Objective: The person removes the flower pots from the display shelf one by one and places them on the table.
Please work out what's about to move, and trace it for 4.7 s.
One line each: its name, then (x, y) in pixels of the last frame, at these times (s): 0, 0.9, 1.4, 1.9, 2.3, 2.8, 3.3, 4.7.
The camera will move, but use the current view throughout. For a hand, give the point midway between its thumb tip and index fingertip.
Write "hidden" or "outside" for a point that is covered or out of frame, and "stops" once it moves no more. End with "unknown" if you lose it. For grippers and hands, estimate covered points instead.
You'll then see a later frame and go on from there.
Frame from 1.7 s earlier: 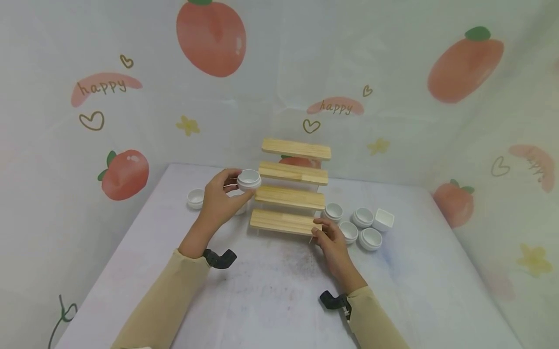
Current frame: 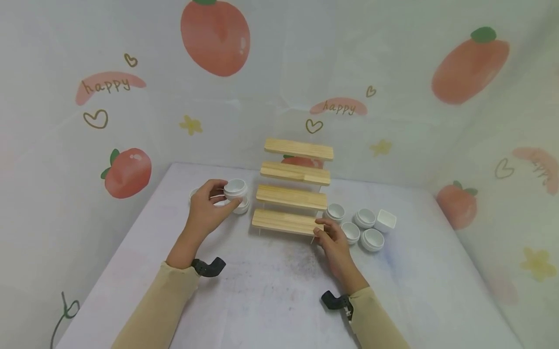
small round white flower pot: (236, 190) (234, 191) (234, 193) (235, 196) (235, 200) (234, 203) (236, 207) (239, 217)
left hand: (230, 193) (229, 196) (229, 198) (229, 203) (230, 206) (231, 211) (232, 215) (232, 226)

